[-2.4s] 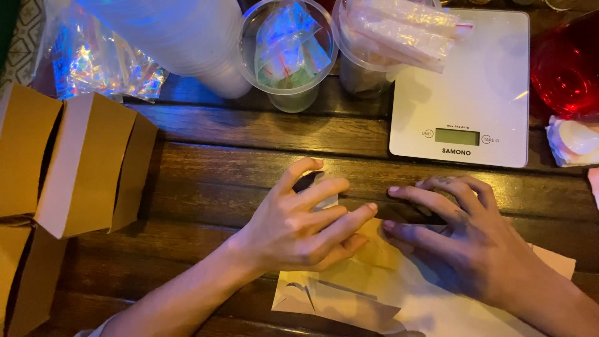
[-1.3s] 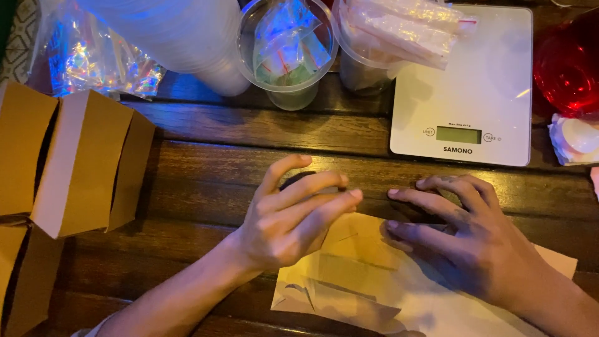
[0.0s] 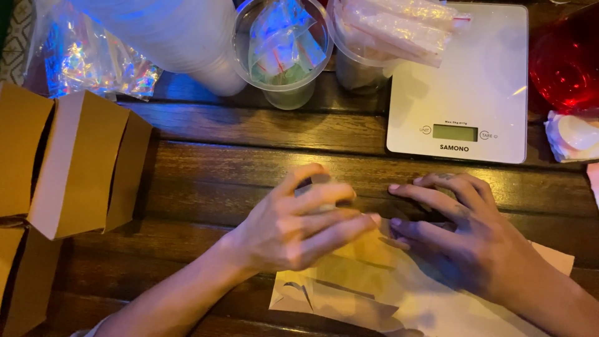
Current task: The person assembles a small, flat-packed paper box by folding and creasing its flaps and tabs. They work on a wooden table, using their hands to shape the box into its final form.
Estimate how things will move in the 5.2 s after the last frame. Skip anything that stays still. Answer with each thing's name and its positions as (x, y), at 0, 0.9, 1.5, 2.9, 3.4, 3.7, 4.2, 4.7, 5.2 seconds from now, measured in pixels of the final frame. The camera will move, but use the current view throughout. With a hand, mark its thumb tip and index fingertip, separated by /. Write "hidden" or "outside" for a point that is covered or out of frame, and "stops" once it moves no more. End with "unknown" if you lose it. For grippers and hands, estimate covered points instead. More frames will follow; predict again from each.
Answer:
flat die-cut kraft paper box blank: (419, 286) (420, 286) (420, 287) (416, 283) (417, 284) (416, 284) (417, 284) (414, 286) (409, 293)
left hand: (350, 232)/(374, 216) (365, 247)/(379, 201) (365, 263)/(387, 210) (354, 244)/(355, 199) (362, 247)/(385, 196) (360, 241)/(365, 200) (362, 268)/(390, 212) (342, 229)/(350, 210) (322, 217)/(321, 198)
right hand: (399, 243)/(395, 226) (397, 242)/(403, 226) (400, 240)/(411, 233) (397, 245)/(379, 218) (401, 245)/(399, 227) (397, 243)/(378, 218) (399, 241)/(400, 227) (395, 243)/(395, 225) (401, 247)/(387, 222)

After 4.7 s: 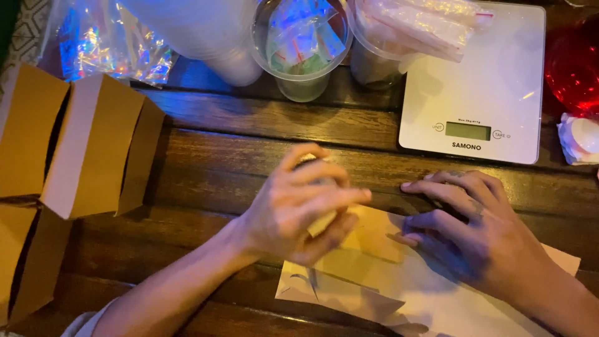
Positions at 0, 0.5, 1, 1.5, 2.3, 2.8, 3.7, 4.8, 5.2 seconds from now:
flat die-cut kraft paper box blank: (424, 280) (418, 288) (409, 281) (408, 273) (415, 267) stops
left hand: (354, 221)/(365, 201) (334, 209)/(334, 190) (325, 210)/(317, 206) (312, 204)/(316, 202) (311, 202)/(315, 206) (313, 197)/(319, 204) (330, 199)/(303, 209) (326, 198)/(307, 204) (331, 202)/(300, 213)

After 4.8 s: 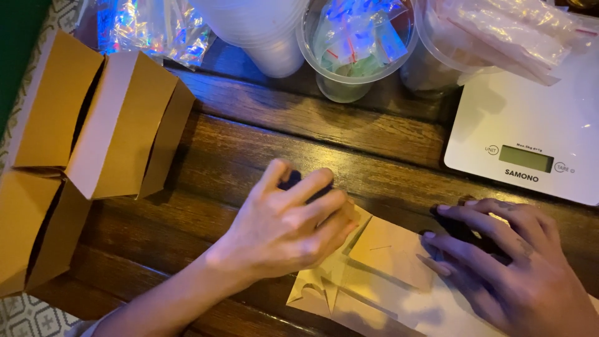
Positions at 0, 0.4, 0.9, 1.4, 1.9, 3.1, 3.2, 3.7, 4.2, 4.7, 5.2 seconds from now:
flat die-cut kraft paper box blank: (447, 301) (448, 301) (448, 301) (448, 302) (449, 303) (448, 303) (449, 303) (450, 302) (444, 302) (439, 311) (456, 335)
left hand: (357, 210)/(336, 214) (363, 215)/(327, 222) (346, 222)/(362, 217) (346, 215)/(347, 214) (364, 222)/(328, 216) (348, 219)/(334, 213) (349, 220)/(332, 211) (350, 222)/(352, 201) (350, 217)/(352, 212) (359, 233)/(323, 194) (351, 229)/(362, 220)
right hand: (440, 269)/(429, 235) (441, 269)/(430, 236) (441, 270)/(428, 235) (442, 270)/(429, 234) (442, 270)/(430, 236) (438, 268)/(429, 235) (438, 269)/(429, 234) (439, 268)/(429, 234) (442, 265)/(431, 235) (450, 266)/(435, 236) (456, 280)/(457, 253)

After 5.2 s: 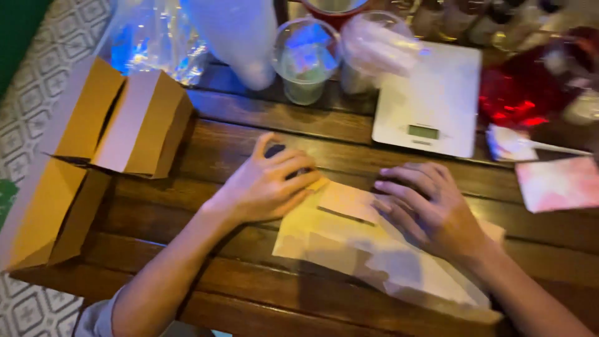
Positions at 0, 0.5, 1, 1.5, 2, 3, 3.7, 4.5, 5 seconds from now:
flat die-cut kraft paper box blank: (384, 242) (355, 256) (335, 260) (373, 244) (422, 191) (435, 165) (439, 181) (431, 177) (431, 172)
left hand: (313, 186)/(319, 178) (258, 227)/(258, 225) (229, 319)/(230, 320) (334, 299)/(308, 252) (379, 244)/(378, 216) (370, 275)/(383, 218) (350, 278)/(403, 251) (360, 260)/(358, 246) (366, 238)/(355, 236)
right hand: (380, 207)/(378, 188) outside/(405, 268) (422, 274)/(405, 255) (472, 230)/(459, 224) (507, 153)/(505, 153) (427, 279)/(421, 230) (466, 297)/(491, 263) (447, 302)/(441, 267) (475, 271)/(465, 254)

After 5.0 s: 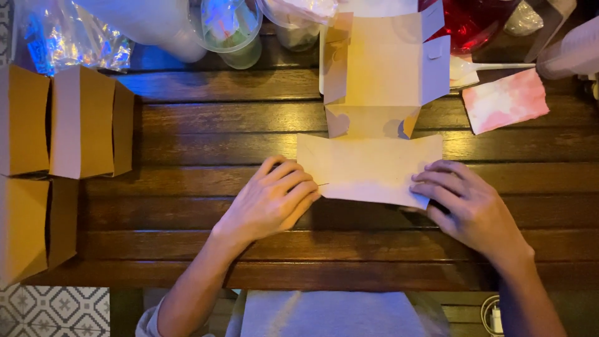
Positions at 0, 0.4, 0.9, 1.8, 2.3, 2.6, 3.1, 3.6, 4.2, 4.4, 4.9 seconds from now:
left hand: (320, 192)/(311, 192) (315, 168)/(317, 165) (326, 181)/(333, 177) (347, 177)/(333, 157) (337, 180)/(341, 173) (359, 214)/(361, 182) (352, 213)/(346, 181) (343, 185)/(350, 178) (352, 175)/(363, 173) (354, 171)/(363, 161) (333, 169)/(360, 165)
right hand: (421, 200)/(412, 187) (408, 178)/(424, 173) (389, 187)/(390, 174) (379, 175)/(397, 145) (423, 197)/(392, 166) (360, 232)/(363, 181) (371, 217)/(379, 178) (382, 211)/(394, 178) (350, 204)/(361, 182) (331, 207)/(343, 183) (370, 193)/(375, 180)

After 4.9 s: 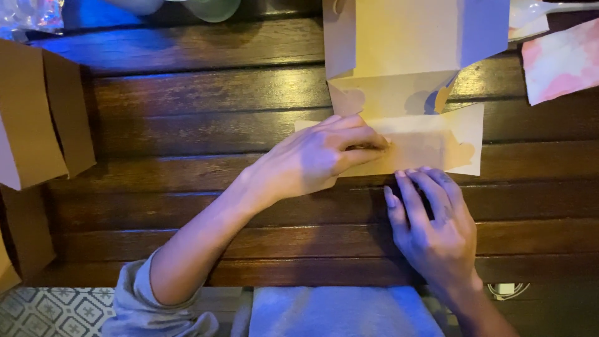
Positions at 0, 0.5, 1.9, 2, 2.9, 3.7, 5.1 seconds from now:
left hand: (344, 157)/(379, 153) (358, 159)/(382, 153) (352, 159)/(380, 161) (339, 159)/(377, 160) (350, 161)/(379, 160) (364, 164)/(377, 162) (333, 159)/(378, 161)
right hand: (391, 190)/(399, 174) (335, 204)/(343, 185) (368, 189)/(379, 176) (390, 185)/(395, 171) (355, 195)/(367, 176) (325, 204)/(342, 180) (388, 188)/(397, 171)

